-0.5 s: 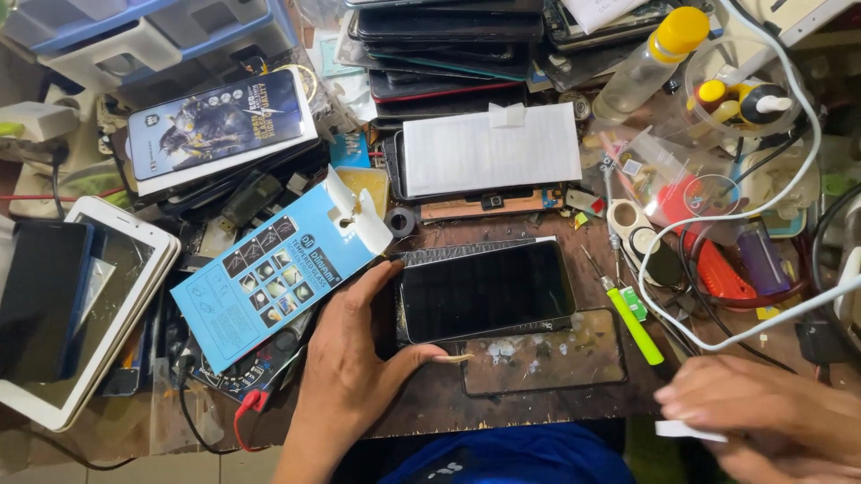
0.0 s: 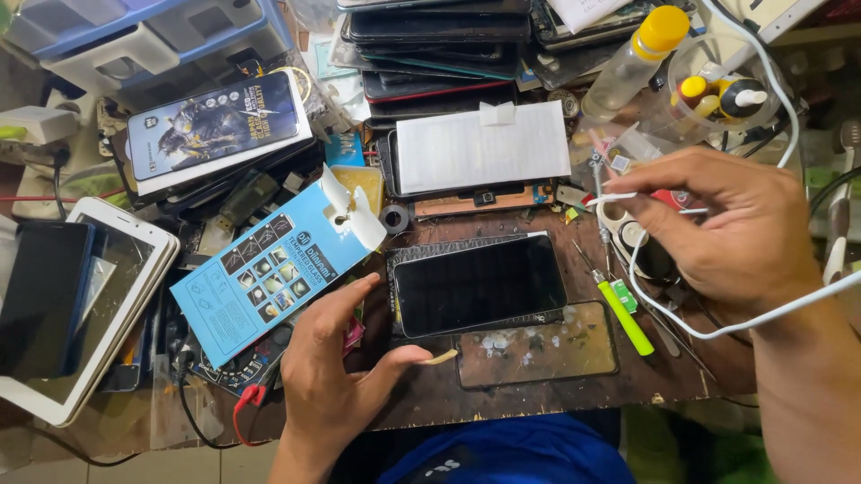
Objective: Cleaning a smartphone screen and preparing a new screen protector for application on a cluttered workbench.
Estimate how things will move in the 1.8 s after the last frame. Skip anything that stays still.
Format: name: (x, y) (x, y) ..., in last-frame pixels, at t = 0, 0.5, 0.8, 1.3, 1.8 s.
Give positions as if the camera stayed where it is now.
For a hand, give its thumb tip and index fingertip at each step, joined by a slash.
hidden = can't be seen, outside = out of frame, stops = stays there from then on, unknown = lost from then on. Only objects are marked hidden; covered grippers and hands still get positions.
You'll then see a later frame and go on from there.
small white cleaning wipe: (612, 198) (600, 267) (582, 277) (553, 293) (547, 322)
left hand: (427, 355)/(363, 289) (437, 353)/(370, 270) stops
right hand: (621, 195)/(615, 186) (626, 274)/(608, 258) unknown

